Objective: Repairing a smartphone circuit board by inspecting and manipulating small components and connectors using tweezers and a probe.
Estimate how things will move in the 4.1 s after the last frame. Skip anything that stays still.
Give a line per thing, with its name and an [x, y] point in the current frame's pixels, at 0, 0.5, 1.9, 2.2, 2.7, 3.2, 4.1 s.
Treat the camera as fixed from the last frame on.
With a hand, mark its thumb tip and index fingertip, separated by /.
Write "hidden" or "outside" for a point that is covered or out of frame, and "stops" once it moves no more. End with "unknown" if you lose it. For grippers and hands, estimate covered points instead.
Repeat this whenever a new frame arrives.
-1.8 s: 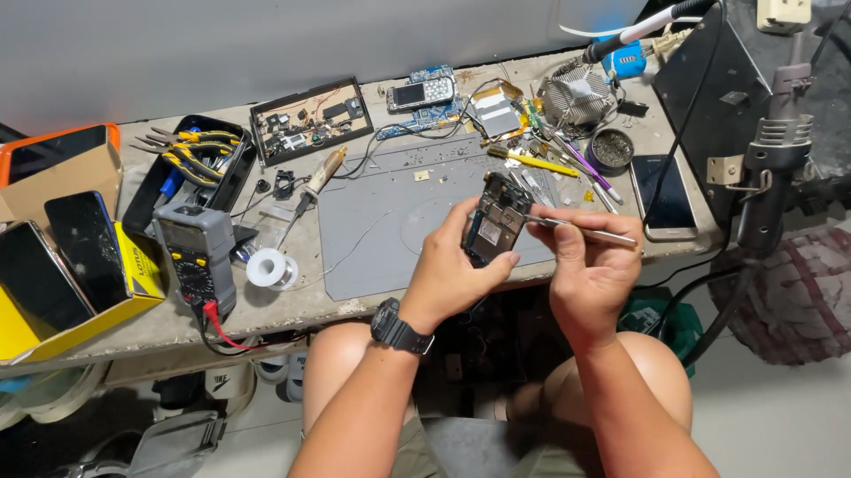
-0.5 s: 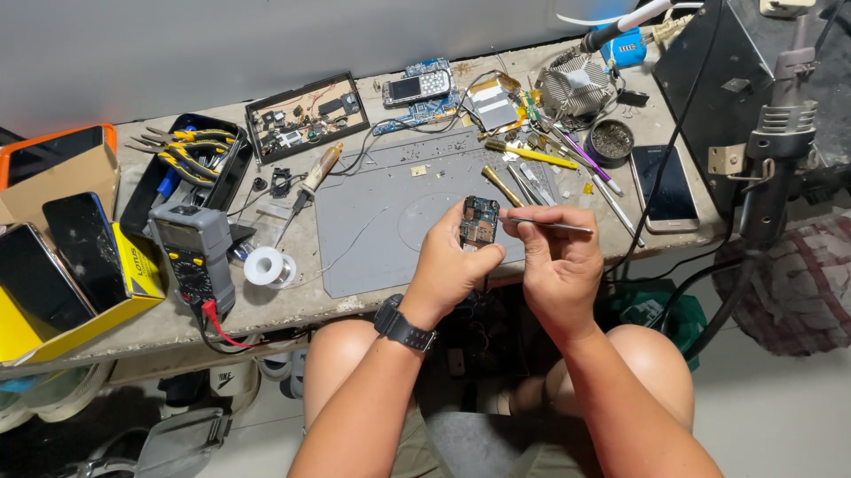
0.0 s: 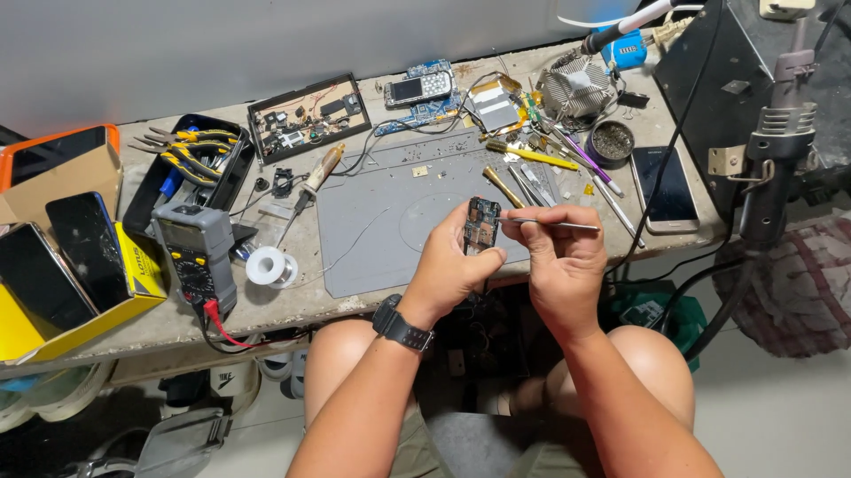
smartphone chassis: [480, 231] [482, 231] [476, 236] [471, 233] [440, 220] [428, 212] [470, 208]
blue phone circuit board: [481, 223] [483, 222] [475, 224] [472, 218] [439, 205] hidden hidden
metal tweezers: [552, 224] [555, 225] [533, 231] [541, 224] [531, 218] [482, 220] hidden
left hand: [498, 249]/[494, 207] [501, 249]/[491, 203] [496, 251]/[487, 203] [497, 238]/[471, 182] [471, 212]/[422, 174] [411, 189]/[430, 177] [463, 214]/[465, 175]
right hand: [530, 220]/[544, 222] [530, 222]/[544, 222] [517, 232]/[530, 228] [523, 225]/[534, 220] [517, 214]/[518, 207] [487, 222]/[479, 221] [476, 244]/[491, 204]

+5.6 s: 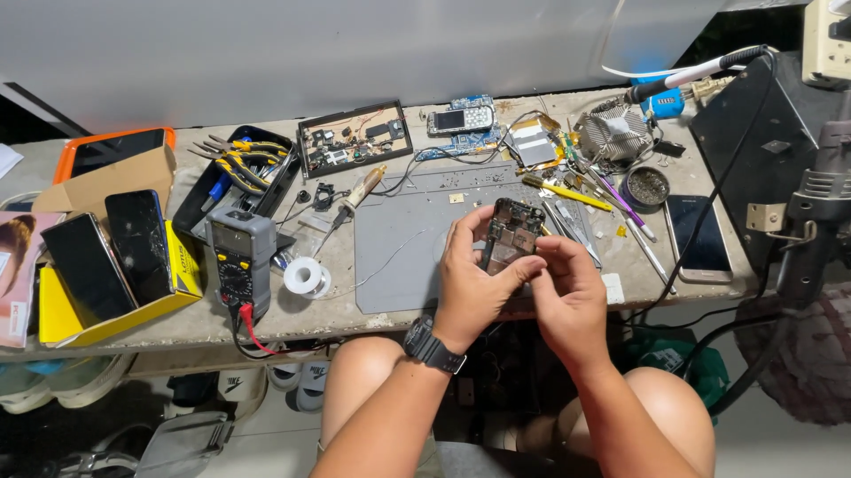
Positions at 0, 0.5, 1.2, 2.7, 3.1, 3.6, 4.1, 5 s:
smartphone chassis: [509, 242] [522, 250] [523, 249] [540, 238] [537, 250] [531, 252] [530, 251] [523, 260]
blue phone circuit board: [515, 231] [528, 238] [530, 238] [553, 225] [545, 233] [540, 235] [538, 235] [524, 246]
left hand: [539, 262]/[488, 208] [511, 265]/[514, 206] [512, 264]/[512, 206] [518, 251]/[510, 224] [505, 241]/[512, 227] [502, 240]/[506, 228] [503, 241]/[504, 227] [523, 266]/[517, 211]
right hand: [534, 264]/[537, 244] [548, 247]/[550, 247] [548, 245]/[551, 247] [579, 241]/[577, 243] [573, 238]/[569, 242] [566, 239]/[565, 242] [564, 239]/[564, 241] [538, 240]/[536, 236]

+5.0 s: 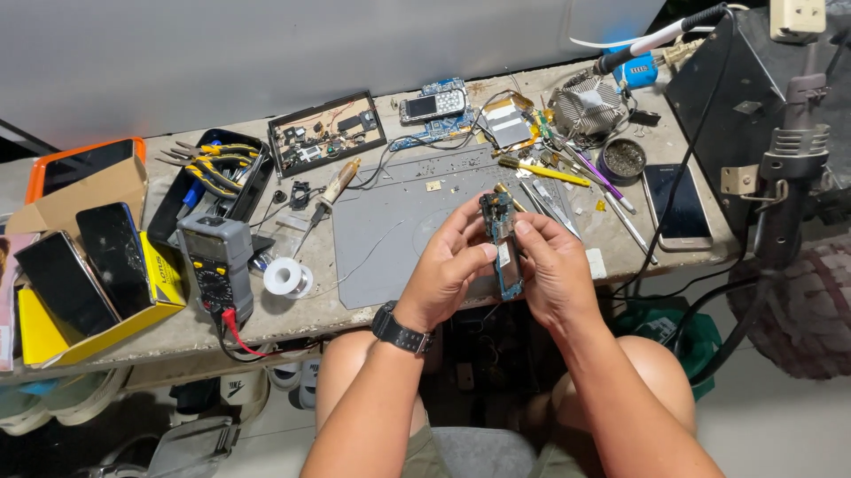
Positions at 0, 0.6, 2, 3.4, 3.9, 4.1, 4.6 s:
smartphone chassis: [501, 244] [487, 240] [444, 220] [459, 229] stops
blue phone circuit board: [501, 230] [479, 227] [431, 212] [447, 223] [445, 229] stops
metal tweezers: hidden [528, 241] [535, 225] [552, 260] [548, 273] [552, 273] [563, 265]
left hand: [499, 250]/[492, 195] [490, 254]/[465, 183] [447, 232]/[407, 174] [481, 241]/[412, 187] [493, 241]/[394, 184] stops
right hand: [515, 223]/[514, 219] [529, 216]/[528, 197] [515, 231]/[514, 226] [516, 240]/[533, 245] [513, 245]/[530, 254] [519, 247]/[537, 252] [524, 244]/[543, 248]

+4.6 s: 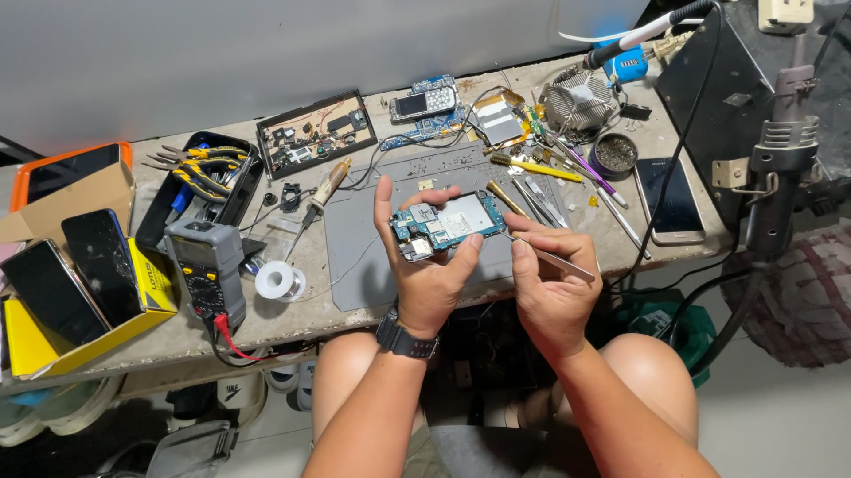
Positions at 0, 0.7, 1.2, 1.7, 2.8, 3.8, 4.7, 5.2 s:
smartphone chassis: [448, 228] [450, 232] [455, 229] [448, 235] [413, 222] [416, 224] [443, 244] [445, 242]
blue phone circuit board: [435, 227] [438, 232] [442, 231] [433, 235] [401, 214] [404, 208] [441, 214] [476, 184]
metal tweezers: [555, 260] [521, 256] [530, 248] [523, 250] [543, 225] [511, 224] [501, 217] [501, 217]
left hand: [483, 238]/[378, 180] [487, 236]/[388, 193] [488, 236]/[425, 204] [500, 241]/[425, 199] [450, 224]/[419, 180] [457, 232]/[428, 178] [484, 258]/[461, 190] [487, 262]/[464, 195]
right hand: [516, 240]/[535, 244] [506, 243]/[510, 249] [513, 239]/[524, 246] [506, 244]/[519, 249] [522, 223]/[522, 212] [516, 232]/[510, 224] [492, 253]/[479, 242] [514, 240]/[501, 225]

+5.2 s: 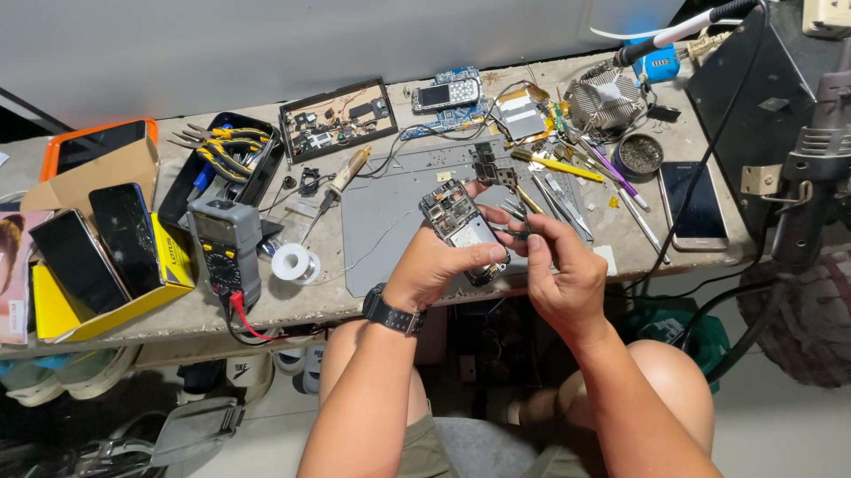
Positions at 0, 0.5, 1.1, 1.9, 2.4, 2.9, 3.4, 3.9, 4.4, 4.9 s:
smartphone chassis: [464, 234] [464, 233] [464, 233] [463, 234] [464, 233] [462, 233] [457, 230] [441, 221] [424, 216] [421, 212]
blue phone circuit board: [500, 177] [511, 177] [514, 176] [514, 175] [509, 175] [507, 175] [505, 174] [503, 176] [500, 177] [476, 193]
left hand: [506, 256]/[486, 188] [504, 258]/[487, 187] [505, 258]/[490, 190] [504, 258]/[491, 192] [503, 256]/[490, 192] [500, 256]/[488, 194] [480, 225]/[485, 191] [397, 184]/[474, 187] [440, 195]/[454, 183] [454, 201]/[445, 188]
right hand: [535, 235]/[523, 220] [545, 229]/[535, 216] [548, 230]/[540, 218] [550, 228]/[543, 213] [548, 226]/[541, 211] [547, 228]/[540, 214] [546, 229]/[539, 215] [548, 227]/[541, 213] [548, 228]/[539, 214] [526, 238]/[515, 226]

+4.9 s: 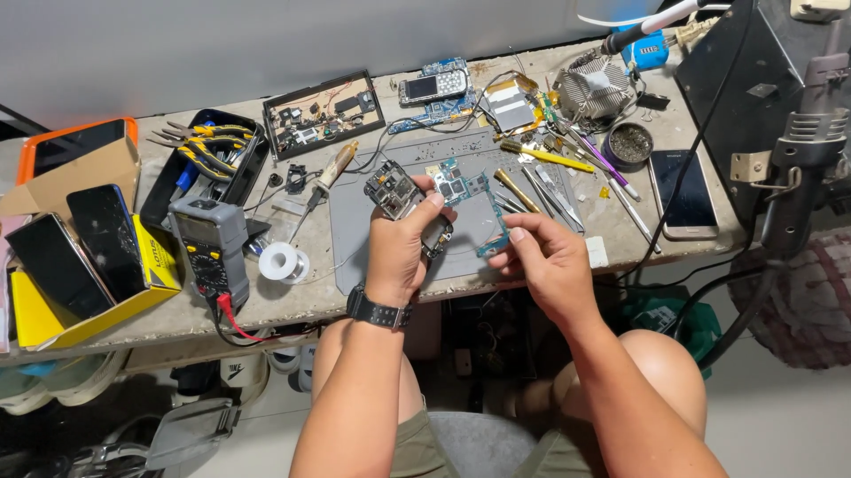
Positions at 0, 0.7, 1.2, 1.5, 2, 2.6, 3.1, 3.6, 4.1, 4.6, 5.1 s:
smartphone chassis: [408, 208] [414, 212] [431, 216] [433, 216] [436, 218] [438, 217] [439, 219] [448, 221] stops
blue phone circuit board: [464, 187] [474, 196] [489, 203] [493, 205] [498, 207] [500, 207] [498, 206] [509, 219] stops
left hand: [442, 196]/[432, 183] [449, 203]/[439, 187] [466, 210]/[457, 193] [468, 211]/[459, 194] [471, 213]/[463, 196] [473, 214]/[465, 197] [473, 214]/[464, 196] [485, 222]/[479, 205] stops
right hand: [515, 231]/[504, 220] [522, 224]/[515, 206] [522, 226]/[521, 208] [526, 225]/[529, 204] [527, 223]/[528, 210] [529, 222]/[530, 208] [529, 222]/[529, 208] [532, 214]/[533, 199] stops

